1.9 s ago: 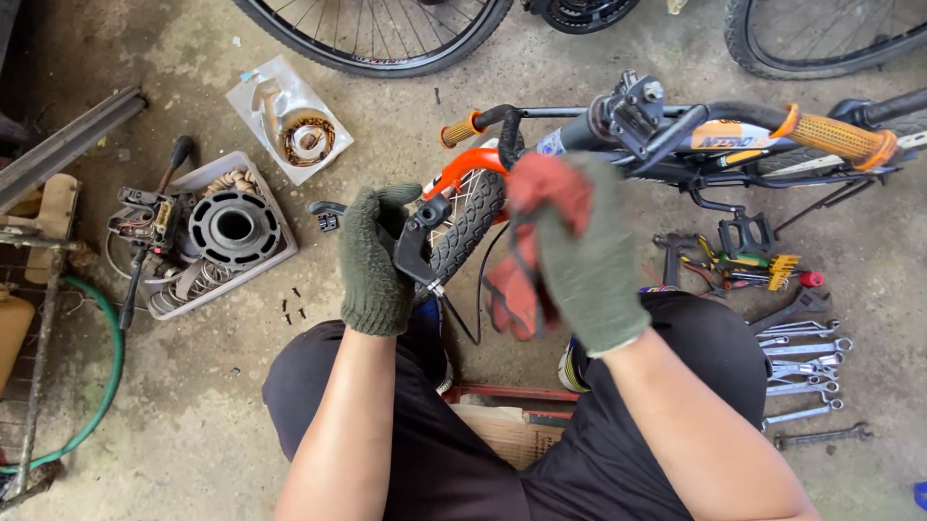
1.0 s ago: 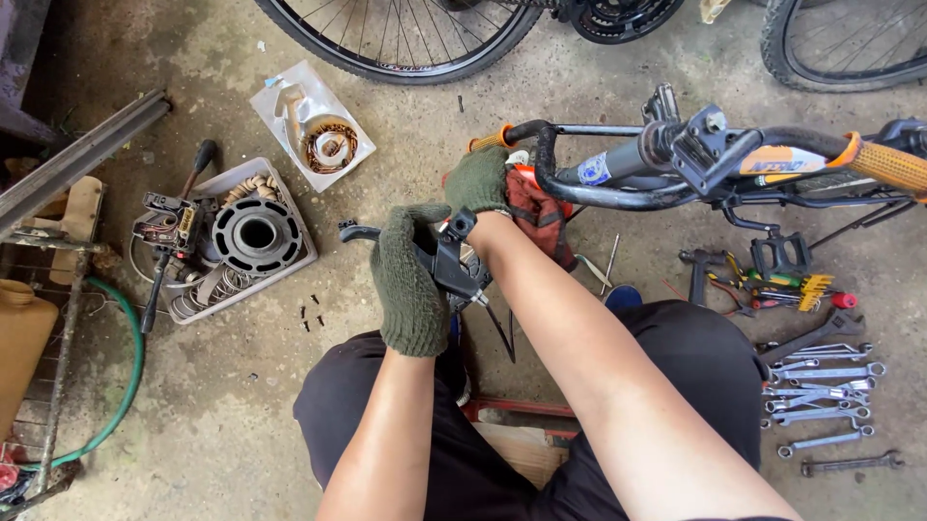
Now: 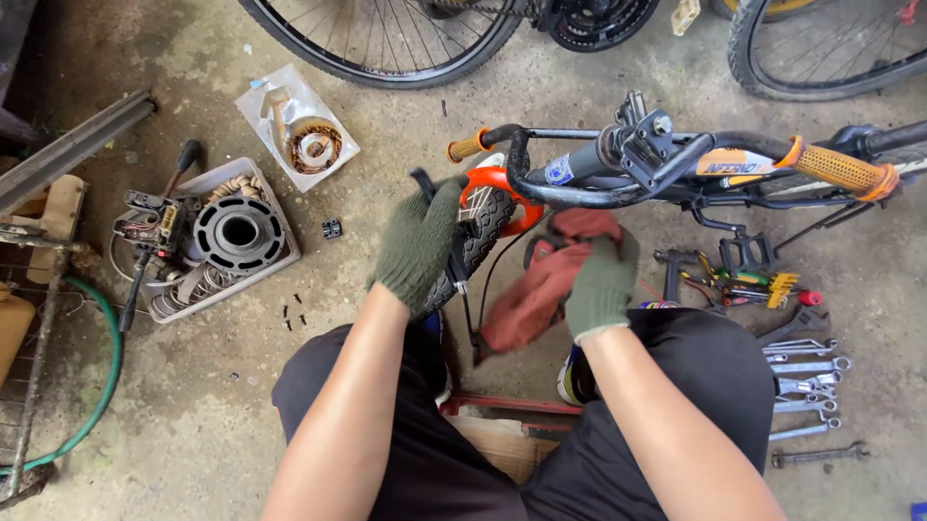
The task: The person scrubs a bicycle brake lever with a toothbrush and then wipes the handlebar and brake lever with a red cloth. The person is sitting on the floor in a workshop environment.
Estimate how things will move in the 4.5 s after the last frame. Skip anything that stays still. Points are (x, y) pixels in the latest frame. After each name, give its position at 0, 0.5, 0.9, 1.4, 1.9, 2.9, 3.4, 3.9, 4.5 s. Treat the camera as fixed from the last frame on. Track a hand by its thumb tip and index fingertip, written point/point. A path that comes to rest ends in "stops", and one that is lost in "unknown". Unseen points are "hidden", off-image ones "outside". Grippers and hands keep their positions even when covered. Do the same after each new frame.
red cloth: (539, 287) (499, 252) (494, 271) (487, 280) (491, 263) (512, 253) (493, 275) (492, 259) (509, 279)
black brake lever: (449, 246) (473, 218) (473, 215) (472, 215) (472, 213) (469, 213) (418, 203) (424, 227) (443, 229)
left hand: (454, 183)/(458, 181) (493, 168)/(494, 196) (491, 166)/(488, 203) (488, 166)/(486, 206) (487, 168)/(481, 207) (489, 167)/(485, 205) (420, 133)/(434, 155) (448, 176)/(442, 207) (428, 150)/(453, 184)
right hand: (601, 232)/(608, 219) (548, 213)/(536, 204) (540, 217)/(529, 205) (540, 220)/(531, 202) (540, 205)/(530, 181) (555, 234)/(540, 227) (533, 214)/(518, 209) (545, 217)/(521, 219) (559, 272)/(568, 263)

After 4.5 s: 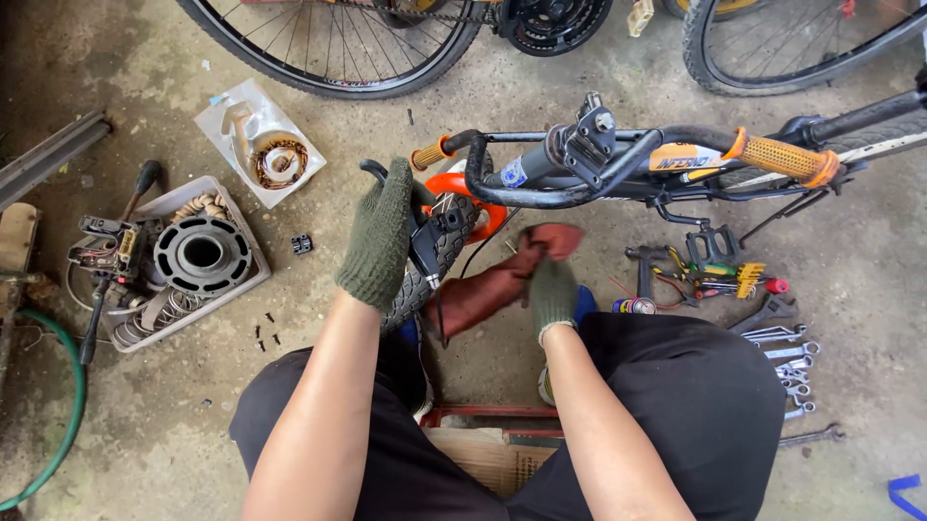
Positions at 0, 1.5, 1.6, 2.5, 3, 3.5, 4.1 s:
red cloth: (495, 282) (531, 298) (529, 283) (561, 281) (553, 299) (553, 287) (540, 275)
black brake lever: (422, 239) (453, 259) (443, 258) (495, 298) (497, 304) (463, 297) (492, 300)
left hand: (402, 160)/(430, 193) (473, 195)/(479, 222) (456, 191)/(460, 219) (525, 263)/(530, 265) (529, 270)/(518, 283) (501, 254)/(485, 270) (525, 271)/(504, 289)
right hand: (545, 273)/(554, 263) (534, 320)/(559, 272) (525, 318)/(545, 271) (537, 269)/(553, 263) (567, 282)/(582, 283) (620, 259)/(633, 234) (855, 135)/(830, 148)

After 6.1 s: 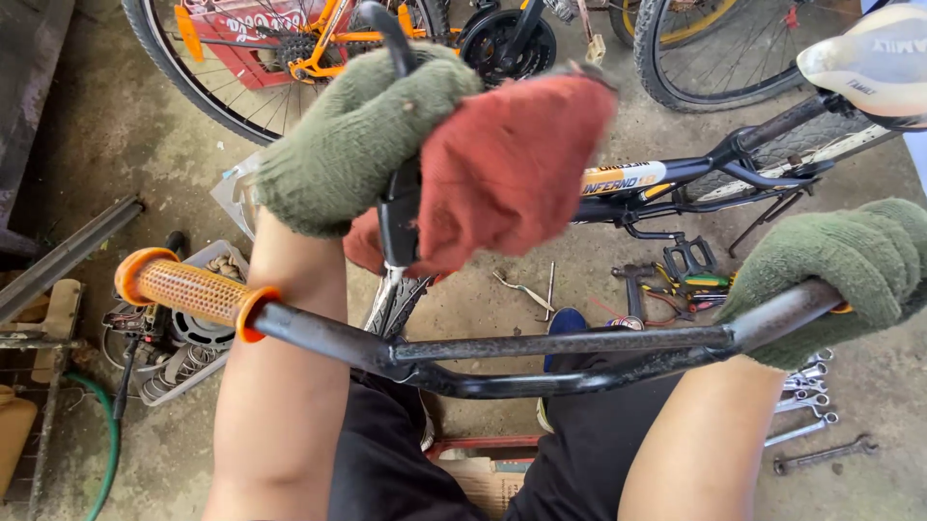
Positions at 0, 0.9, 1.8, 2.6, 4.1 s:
red cloth: (500, 166) (491, 193) stops
black brake lever: (400, 181) (368, 210) (380, 352) (386, 341) (309, 333)
black handlebar with orange grips: (550, 376) (530, 354) (488, 428) (454, 415) (364, 457)
left hand: (444, 86)/(469, 94) (356, 164)/(374, 172) (374, 321)/(389, 315) (354, 297)/(386, 300) (284, 284)/(318, 279)
right hand: outside (886, 244)/(857, 261) (750, 338)/(738, 361) (660, 372)/(717, 351) (482, 467)/(488, 432)

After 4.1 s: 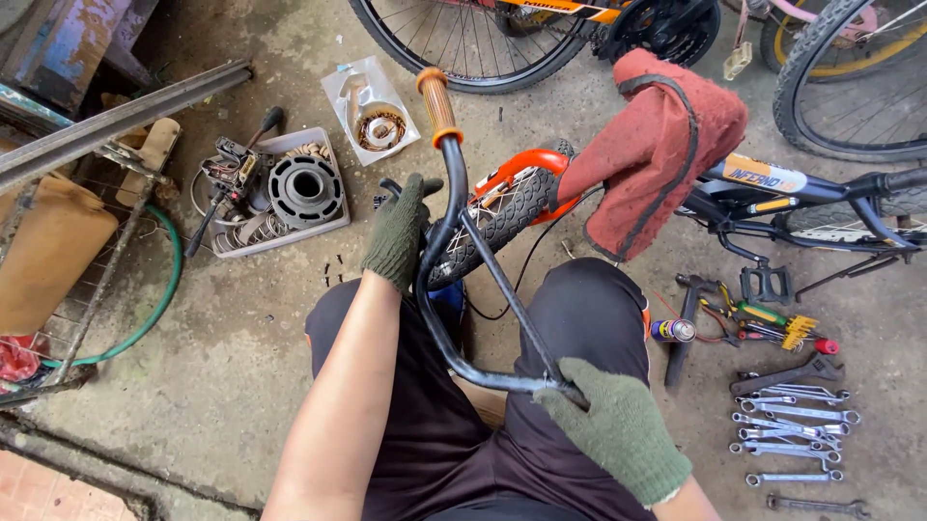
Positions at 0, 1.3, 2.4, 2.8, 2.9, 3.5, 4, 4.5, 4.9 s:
black brake lever: (417, 232) (436, 206) (460, 221) (464, 222) (466, 216) (475, 211) (484, 208) (502, 220) (502, 199)
black handlebar with orange grips: (456, 350) (489, 334) (501, 311) (501, 309) (501, 304) (505, 297) (509, 298) (518, 316) (510, 293)
left hand: (414, 178)/(438, 186) (444, 145)/(456, 176) (494, 142)/(490, 173) (475, 149)/(497, 173) (485, 155)/(499, 160) (483, 137)/(505, 156) (476, 122)/(506, 148) (410, 121)/(469, 113) (531, 138)/(527, 164)
right hand: (549, 400)/(561, 373) (542, 408)/(563, 382) (477, 235)/(498, 208) (486, 235)/(497, 217) (489, 234)/(503, 215) (489, 231)/(520, 188) (495, 229)/(519, 190) (513, 235)/(535, 206) (512, 233)/(523, 199)

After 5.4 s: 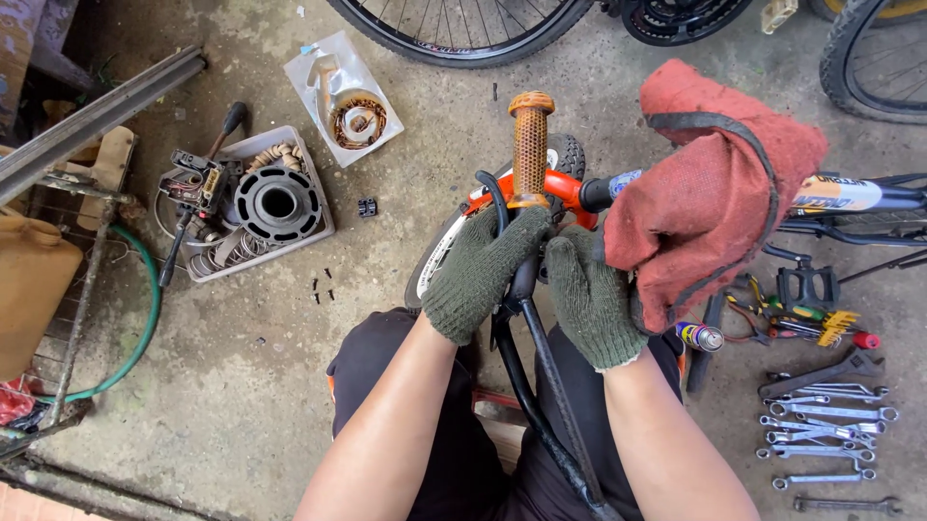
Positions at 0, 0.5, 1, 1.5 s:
black brake lever: (507, 253) (507, 265) (489, 295) (488, 311)
black handlebar with orange grips: (524, 384) (531, 394) (536, 414) (554, 421)
left hand: (556, 209)/(548, 209) (521, 200)/(536, 222) (493, 247)/(497, 238) (502, 319)/(513, 297)
right hand: (554, 248)/(555, 227) (502, 305)/(552, 269) (495, 317)/(533, 288) (504, 356)/(522, 305)

